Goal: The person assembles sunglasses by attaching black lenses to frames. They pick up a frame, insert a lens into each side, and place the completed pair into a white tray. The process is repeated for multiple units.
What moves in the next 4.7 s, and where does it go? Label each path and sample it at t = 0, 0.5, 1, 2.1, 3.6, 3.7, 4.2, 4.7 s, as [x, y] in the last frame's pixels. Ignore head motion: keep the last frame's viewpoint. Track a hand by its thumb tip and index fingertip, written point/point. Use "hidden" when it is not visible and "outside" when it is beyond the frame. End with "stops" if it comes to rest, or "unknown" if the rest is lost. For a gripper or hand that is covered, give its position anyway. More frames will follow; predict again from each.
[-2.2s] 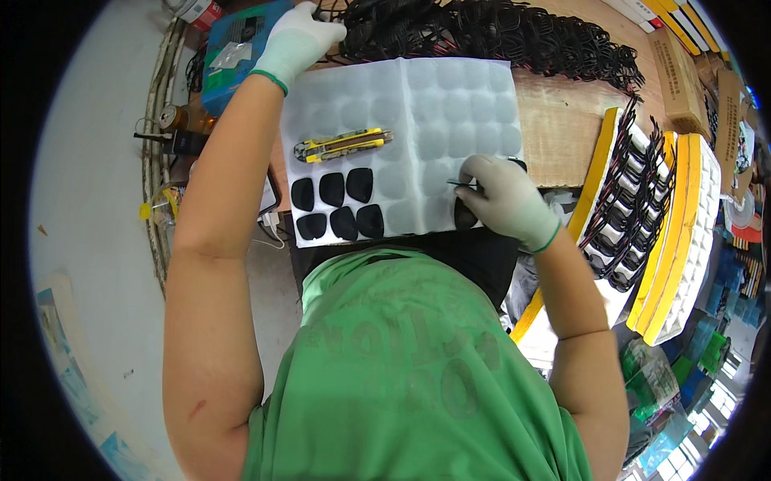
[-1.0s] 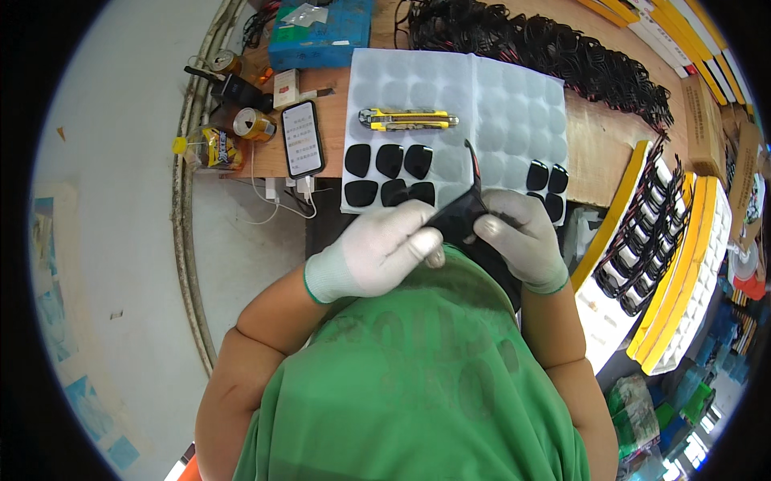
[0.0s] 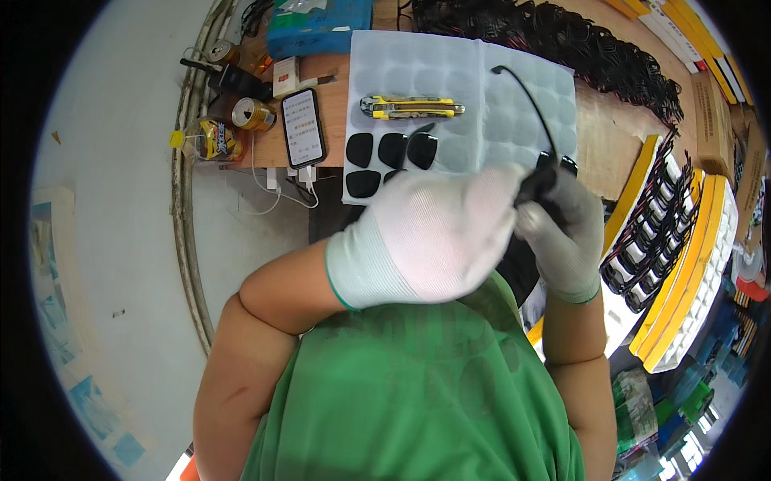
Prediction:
black sunglasses frame with red marks: [536, 180] [523, 183] [499, 184] [496, 201] [589, 164] [591, 168] [596, 175] [596, 175]
black sunglasses frame with red marks: hidden hidden hidden hidden [406, 1] [398, 12] [465, 103] [470, 191]
black sunglass lens: [537, 185] [515, 220] [497, 220] hidden hidden hidden hidden hidden
black sunglass lens: [422, 150] [422, 148] [484, 192] [494, 210] hidden hidden hidden hidden
black sunglass lens: [511, 202] [511, 202] [511, 202] [511, 202] [511, 202] [511, 202] [511, 199] [477, 207]
left hand: [496, 216]/[511, 171] [423, 161]/[404, 134] [474, 201]/[469, 178] [468, 223]/[474, 211] [411, 6]/[390, 4] [405, 13]/[396, 22] [441, 137]/[446, 119] [448, 219]/[454, 208]
right hand: [513, 213]/[511, 198] [506, 244]/[513, 201] [486, 221]/[493, 186] [507, 229]/[507, 231] [584, 174]/[584, 170] [585, 175]/[586, 163] [510, 212]/[525, 189] [486, 221]/[496, 195]

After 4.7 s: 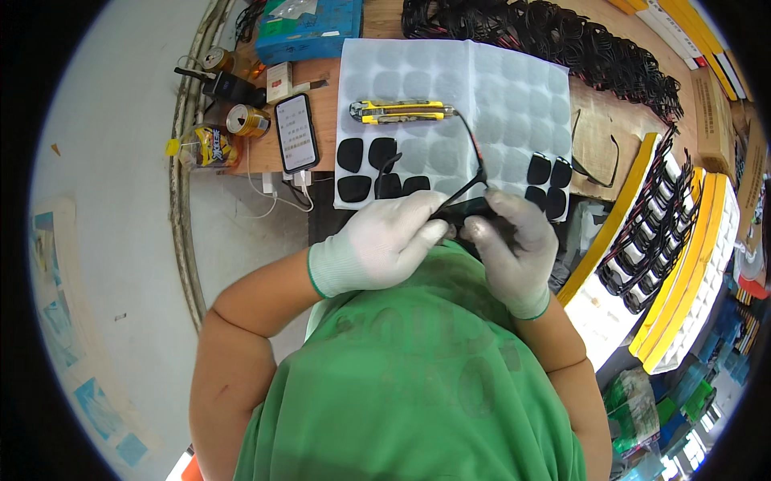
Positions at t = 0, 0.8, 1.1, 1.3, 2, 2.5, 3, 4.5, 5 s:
black sunglasses frame with red marks: [458, 196] [459, 203] [475, 206] [471, 203] [459, 265] [522, 207] [478, 222] [523, 215] [585, 172]
black sunglass lens: [465, 212] [467, 210] [484, 220] [481, 211] [475, 275] [522, 228] hidden hidden hidden
black sunglass lens: [416, 186] [416, 186] [416, 186] [416, 186] [421, 193] [450, 209] [474, 227] [494, 217] hidden
left hand: [435, 225]/[441, 213] [446, 227]/[447, 221] [453, 231]/[455, 219] [457, 238]/[466, 207] [428, 201]/[427, 181] [450, 220]/[442, 203] [452, 231]/[461, 211] [496, 229]/[491, 215] [481, 201]/[484, 186]
right hand: [474, 226]/[484, 200] [483, 215]/[475, 228] [482, 246]/[483, 234] [476, 237]/[485, 234] [488, 293]/[502, 274] [504, 247]/[507, 198] [488, 247]/[470, 244] [512, 237]/[514, 221] [585, 186]/[583, 170]

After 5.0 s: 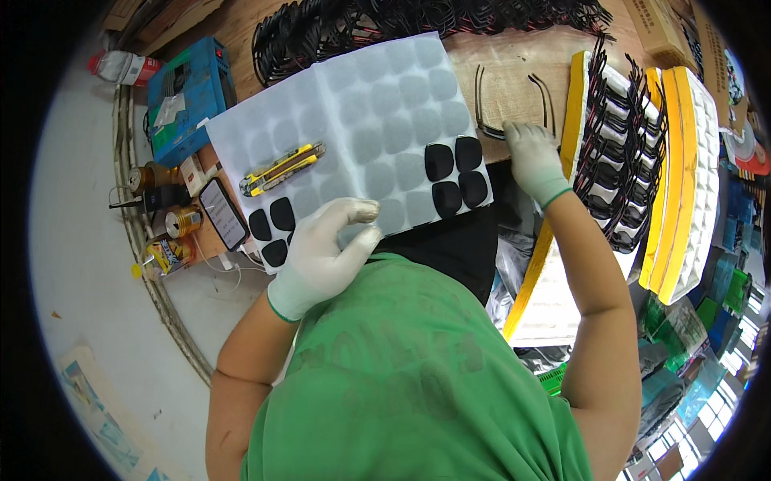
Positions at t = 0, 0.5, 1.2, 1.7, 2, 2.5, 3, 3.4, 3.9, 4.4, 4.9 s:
black sunglasses frame with red marks: hidden [270, 59] [346, 233] [335, 255] [373, 298] [365, 288] [334, 254] [330, 248] [355, 263] [358, 235] [371, 248]
black sunglass lens: [438, 161] [438, 161] [366, 242] [359, 254] [380, 303] [372, 293] [342, 258] [342, 252] [361, 266] [376, 275] [378, 271]
black sunglass lens: [282, 214] [282, 214] [282, 214] [282, 214] [282, 214] [282, 214] [282, 214] [282, 214] [282, 214] [294, 201] [346, 255]
left hand: [369, 234]/[372, 215] [270, 62]/[252, 61] [342, 259]/[342, 233] [333, 288]/[346, 273] [360, 330]/[367, 317] [344, 316]/[361, 302] [322, 288]/[327, 279] [323, 280]/[318, 255] [336, 300]/[329, 270] [301, 211]/[279, 199] [331, 260]/[319, 246]
right hand: [518, 145]/[510, 129] [496, 150]/[495, 122] [381, 245]/[380, 211] [375, 261]/[374, 233] [398, 302]/[403, 294] [391, 294]/[395, 288] [360, 251]/[368, 258] [350, 271]/[362, 257] [357, 287]/[363, 256] [386, 294]/[358, 246] [369, 278]/[364, 249]

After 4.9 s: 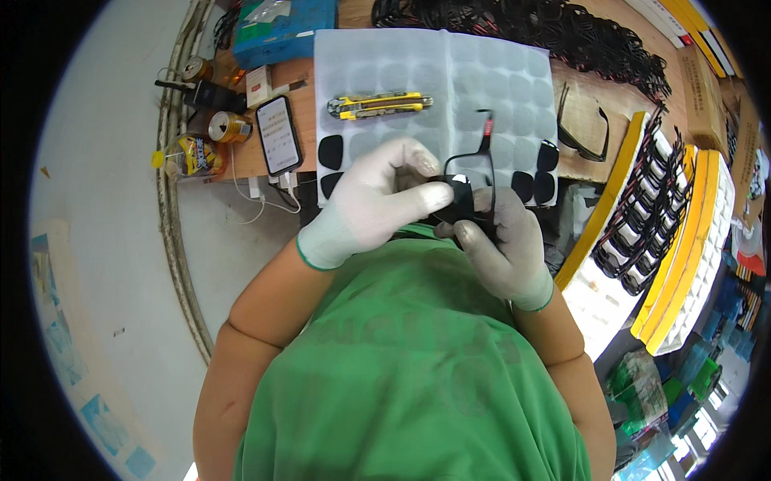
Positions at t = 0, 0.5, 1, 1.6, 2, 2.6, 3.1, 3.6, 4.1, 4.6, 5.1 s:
black sunglasses frame with red marks: [581, 152] [581, 152] [581, 152] [581, 152] [581, 152] [595, 297] [597, 287] hidden hidden hidden hidden
black sunglasses frame with red marks: [582, 146] [582, 146] [582, 146] [582, 146] [582, 146] [596, 295] [597, 284] hidden hidden hidden hidden
black sunglasses frame with red marks: [475, 198] [460, 204] [474, 198] [482, 226] [581, 146] [586, 293] [590, 279] hidden hidden hidden hidden
black sunglass lens: [452, 196] [456, 208] [469, 202] [477, 230] hidden hidden hidden hidden hidden hidden hidden
left hand: [443, 193]/[432, 178] [446, 215]/[450, 206] [453, 222]/[452, 217] [460, 245]/[458, 231] [454, 218]/[471, 191] [482, 225]/[493, 203] [500, 265]/[515, 248] outside/[581, 471] outside/[569, 467] outside outside/[541, 443]
right hand: [464, 226]/[464, 198] [476, 226]/[457, 229] [476, 226]/[466, 225] [474, 256]/[475, 223] [578, 169]/[583, 147] [579, 297]/[586, 284] [578, 294]/[589, 274] [578, 219]/[581, 197] [554, 201]/[549, 180] [487, 224]/[484, 203] [540, 159]/[531, 138]

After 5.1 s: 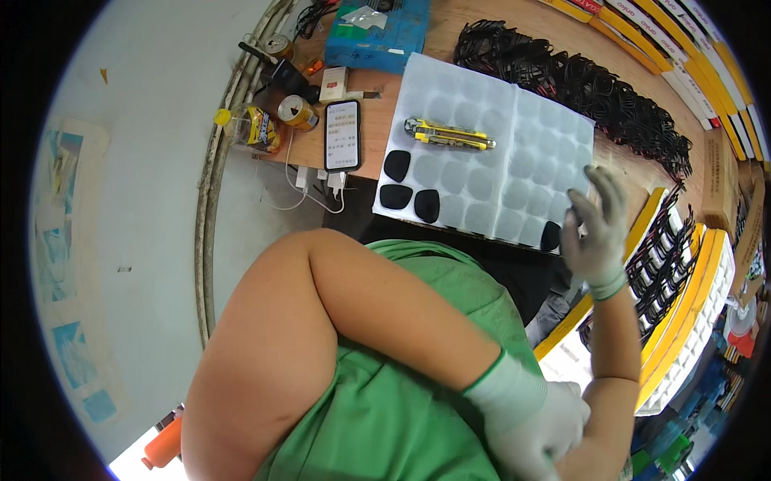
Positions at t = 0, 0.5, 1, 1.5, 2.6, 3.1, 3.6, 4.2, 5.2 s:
black sunglasses frame with red marks: hidden hidden hidden hidden hidden [488, 42] [456, 48] [443, 86] [496, 245]
black sunglass lens: [579, 214] [579, 214] [579, 214] [579, 214] [579, 214] [579, 214] [574, 222] [595, 224] [499, 252]
left hand: outside/[538, 460] [585, 456]/[552, 452] [466, 331]/[504, 304] [509, 93]/[517, 97] [378, 260]/[385, 254] [473, 36]/[469, 34] [459, 50]/[446, 48] [451, 88]/[451, 71] [484, 266]/[483, 262]
right hand: [577, 212]/[574, 193] [562, 125]/[546, 105] [603, 232]/[598, 223] [475, 356]/[457, 319] [288, 450]/[278, 422] [337, 369]/[359, 353] [563, 215]/[572, 209] [601, 227]/[597, 228] [521, 254]/[508, 262]

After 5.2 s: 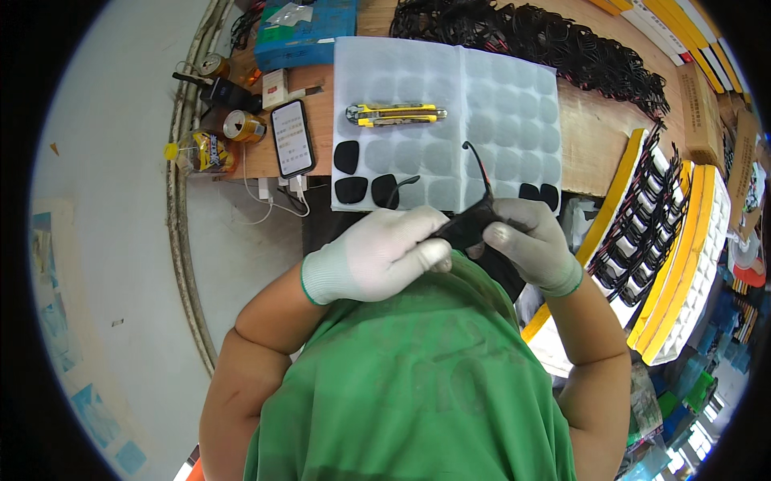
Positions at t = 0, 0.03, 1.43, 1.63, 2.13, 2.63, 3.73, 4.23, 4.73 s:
black sunglasses frame with red marks: [459, 224] [455, 221] [473, 200] [463, 193] [414, 219] [465, 202] [457, 217] [453, 221] [472, 217]
black sunglass lens: [465, 230] [461, 227] [483, 205] [473, 198] [440, 247] [469, 232] hidden hidden hidden
black sunglass lens: [346, 156] [346, 156] [346, 156] [346, 156] [344, 151] [448, 203] [452, 222] [449, 224] [468, 222]
left hand: [445, 251]/[446, 246] [442, 247]/[444, 243] [454, 228]/[461, 189] [435, 224]/[442, 186] [354, 160]/[333, 139] [435, 199]/[426, 184] [441, 216]/[450, 205] [433, 226]/[434, 226] [454, 227]/[438, 223]
right hand: [486, 231]/[476, 239] [484, 228]/[473, 237] [467, 222]/[480, 230] [453, 220]/[471, 212] [451, 263]/[465, 249] [461, 233]/[466, 191] [459, 239]/[455, 240] [469, 238]/[455, 237] [475, 237]/[469, 234]

